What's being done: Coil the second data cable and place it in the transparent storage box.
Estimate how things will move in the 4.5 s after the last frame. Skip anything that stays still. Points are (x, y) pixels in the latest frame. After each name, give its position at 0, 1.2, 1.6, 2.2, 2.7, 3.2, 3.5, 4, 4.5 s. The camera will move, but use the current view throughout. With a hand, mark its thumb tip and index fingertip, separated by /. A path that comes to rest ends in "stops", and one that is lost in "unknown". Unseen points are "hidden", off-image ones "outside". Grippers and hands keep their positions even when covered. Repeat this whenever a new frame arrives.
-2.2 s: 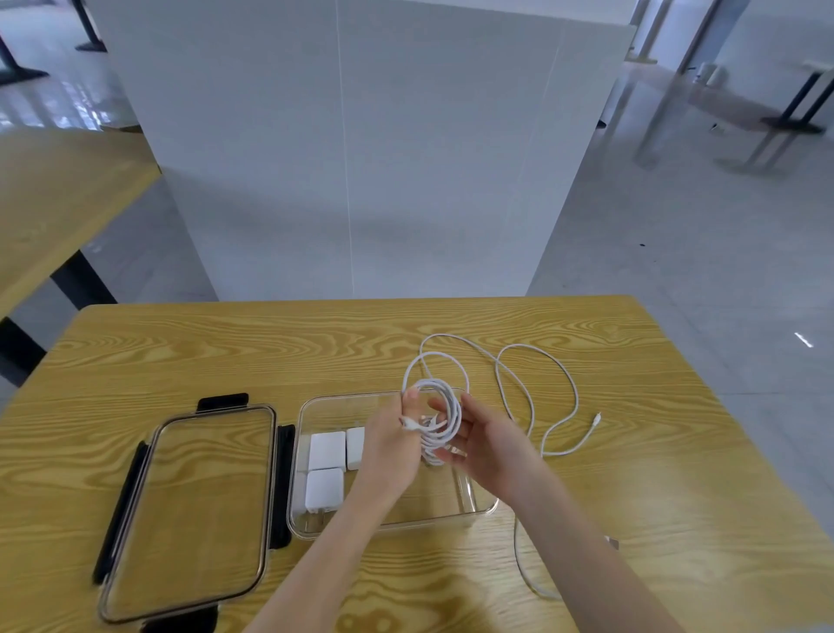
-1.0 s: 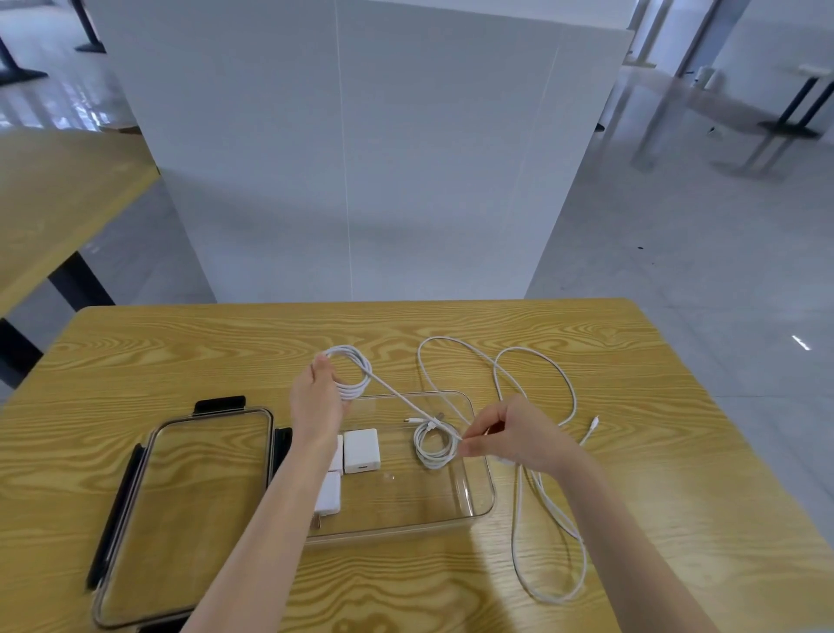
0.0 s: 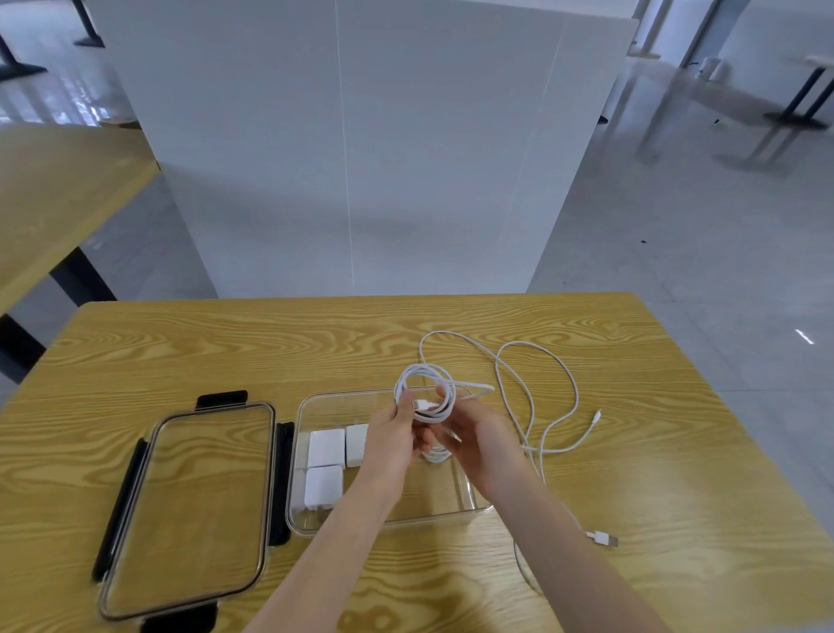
white data cable: (425, 393) (418, 403) (396, 384) (407, 378) (407, 390) (390, 416) (386, 443) (377, 479) (377, 483)
left hand: (411, 391)/(436, 405) (401, 390)/(400, 431) (378, 379)/(389, 399) (396, 378)/(408, 391) (405, 397)/(415, 407) (402, 438)/(404, 440) (401, 472)/(402, 470) (359, 469)/(355, 463) (357, 484)/(362, 488)
right hand: (447, 404)/(436, 397) (438, 423)/(440, 426) (462, 429)/(468, 438) (455, 451)/(458, 443) (432, 425)/(434, 425) (423, 461)/(413, 437) (388, 457)/(383, 466) (382, 497)/(388, 500) (399, 477)/(406, 484)

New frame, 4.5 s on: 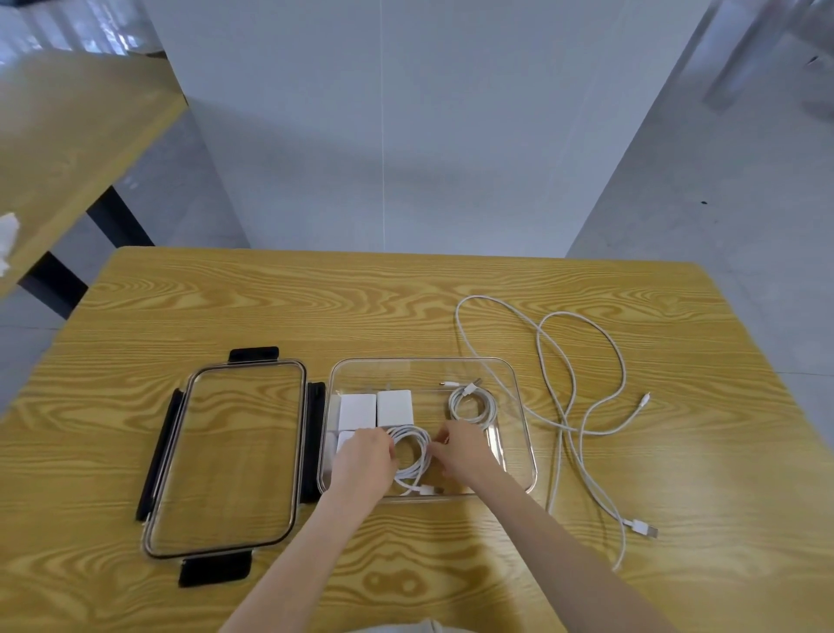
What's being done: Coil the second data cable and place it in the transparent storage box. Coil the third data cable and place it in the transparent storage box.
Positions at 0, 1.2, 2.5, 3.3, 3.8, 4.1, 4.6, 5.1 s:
long white data cable: (566, 411) (577, 422) (576, 412) (603, 412) (595, 410) (597, 425) (590, 429) (587, 424)
left hand: (388, 451)/(392, 455) (593, 445)/(585, 417) (598, 391)/(592, 427) (640, 373)/(644, 390) (581, 315)/(614, 330) (640, 367)/(662, 418) (538, 392)/(556, 444) (485, 348)/(522, 359)
right hand: (430, 448)/(437, 456) (601, 440)/(595, 428) (648, 422)/(637, 424) (604, 407)/(605, 356) (538, 443)/(534, 455) (544, 409)/(520, 408) (549, 361)/(572, 371) (509, 429)/(493, 399)

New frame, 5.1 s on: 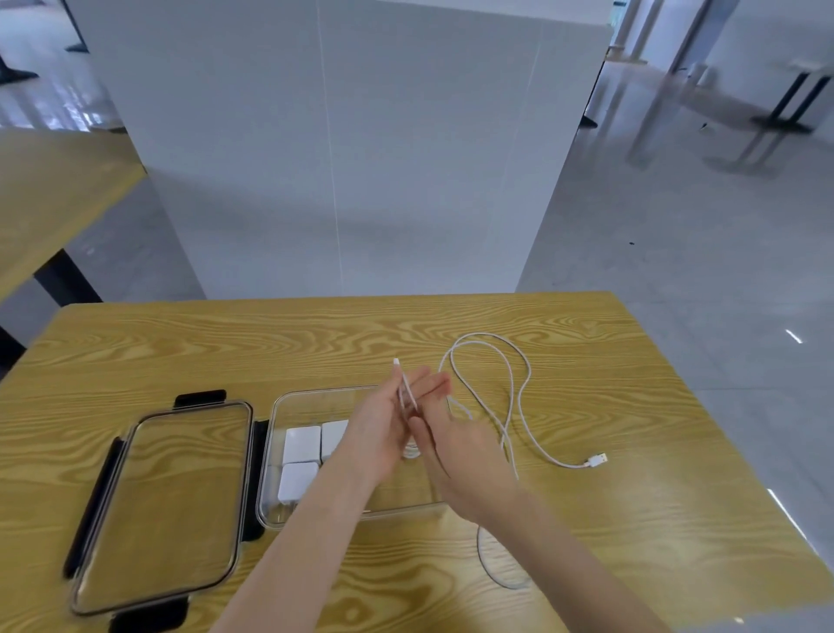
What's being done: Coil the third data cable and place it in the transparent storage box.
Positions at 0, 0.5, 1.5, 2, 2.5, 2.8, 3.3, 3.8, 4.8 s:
long white data cable: (495, 424) (482, 428) (467, 430) (495, 420) (483, 433) (466, 430) (429, 417) (441, 409) (403, 395)
left hand: (402, 363)/(437, 372) (443, 383)/(473, 422) (424, 387)/(456, 432) (390, 378)/(410, 409) (395, 373)/(428, 401) (384, 360)/(419, 374) (395, 348)/(415, 383) (424, 403)/(450, 427) (383, 329)/(406, 353)
right hand: (414, 425)/(411, 408) (429, 424)/(419, 405) (417, 413)/(418, 406) (399, 410)/(393, 396) (417, 402)/(391, 388) (399, 421)/(376, 387) (406, 454)/(411, 451) (430, 392)/(452, 398) (393, 447)/(402, 482)

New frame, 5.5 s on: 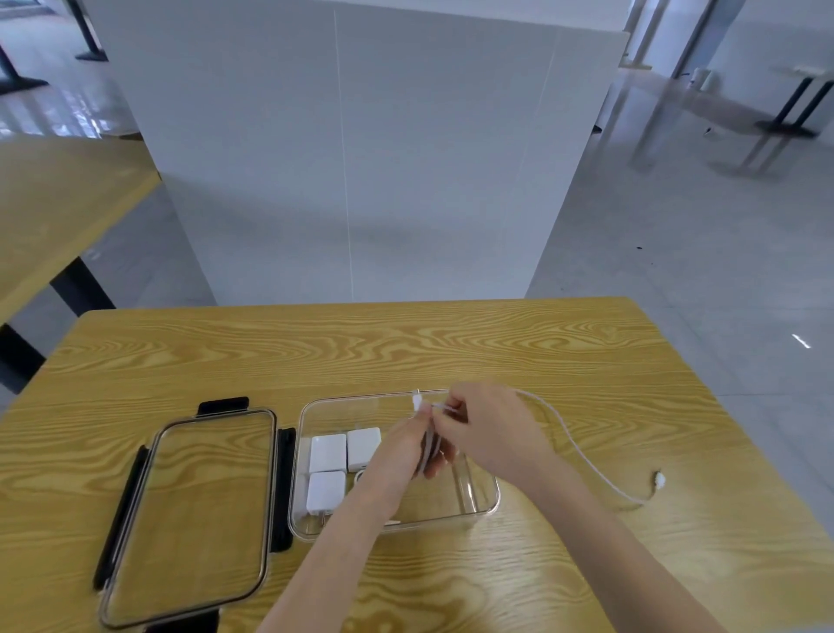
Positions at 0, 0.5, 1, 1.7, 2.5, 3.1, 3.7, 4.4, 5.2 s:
long white data cable: (434, 431) (421, 402) (399, 392) (391, 383) (439, 405) (423, 395) (463, 441) (409, 392) (433, 422)
left hand: (430, 396)/(454, 449) (403, 353)/(433, 374) (383, 344)/(414, 372) (371, 330)/(401, 357) (444, 372)/(466, 417) (414, 362)/(455, 383) (477, 405)/(499, 448) (393, 349)/(430, 367) (427, 380)/(463, 411)
right hand: (435, 410)/(450, 426) (428, 462)/(436, 461) (467, 437)/(456, 421) (503, 429)/(490, 434) (462, 407)/(467, 426) (434, 423)/(427, 403) (466, 406)/(483, 420) (416, 429)/(418, 443) (443, 384)/(466, 401)

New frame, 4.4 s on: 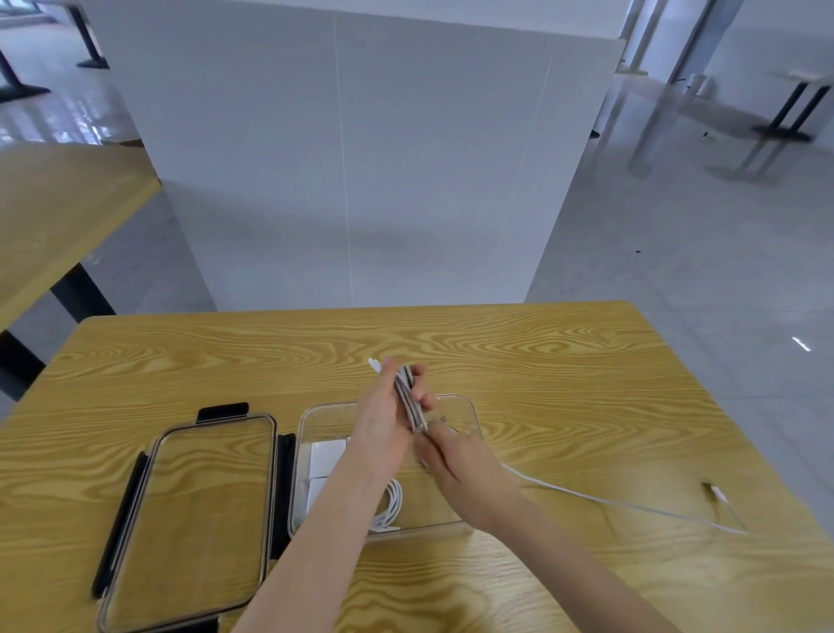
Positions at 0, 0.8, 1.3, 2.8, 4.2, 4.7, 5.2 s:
long white data cable: (409, 398) (433, 427) (409, 398) (396, 412) (360, 383) (438, 399) (424, 416)
left hand: (393, 355)/(430, 372) (427, 386)/(463, 416) (395, 349)/(422, 371) (384, 369)/(390, 396) (341, 369)/(360, 369) (413, 383)/(432, 406) (402, 402)/(421, 410)
right hand: (416, 435)/(419, 449) (443, 389)/(467, 406) (399, 460)/(425, 487) (428, 405)/(432, 423) (475, 453)/(481, 479) (519, 392)/(490, 409) (481, 408)/(441, 407)

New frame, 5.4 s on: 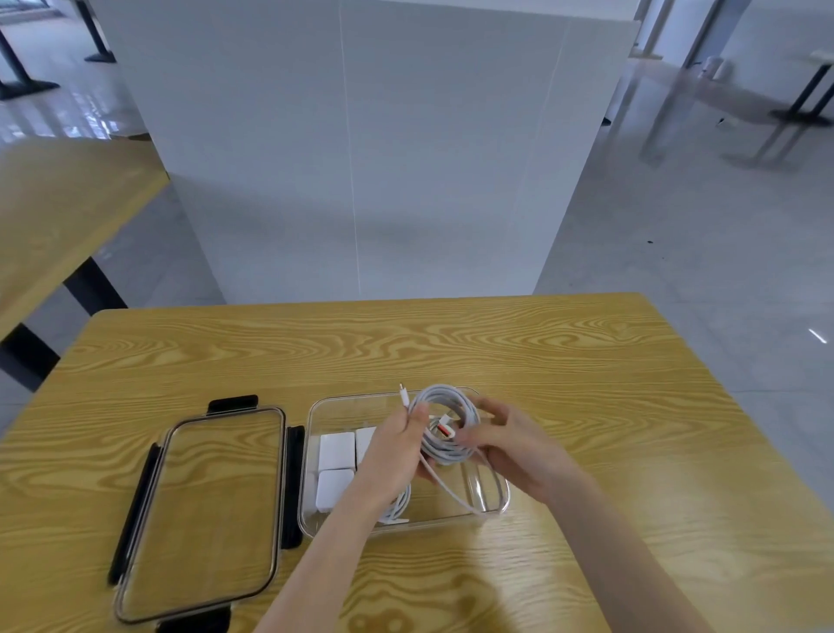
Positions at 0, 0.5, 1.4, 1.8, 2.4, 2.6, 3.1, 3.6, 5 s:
long white data cable: (446, 426) (441, 425) (460, 432) (452, 442) (444, 450) (443, 450) (446, 450) (462, 457) (431, 428)
left hand: (424, 395)/(437, 415) (422, 401)/(434, 420) (447, 410)/(450, 441) (441, 415)/(456, 439) (429, 413)/(434, 449) (427, 415)/(437, 442) (431, 416)/(433, 448) (448, 421)/(447, 455) (414, 429)/(431, 432)
right hand: (448, 443)/(439, 412) (455, 374)/(442, 362) (484, 428)/(503, 450) (490, 437)/(476, 453) (449, 449)/(438, 450) (451, 421)/(439, 432) (433, 415)/(425, 409) (410, 390)/(400, 381) (453, 399)/(434, 390)

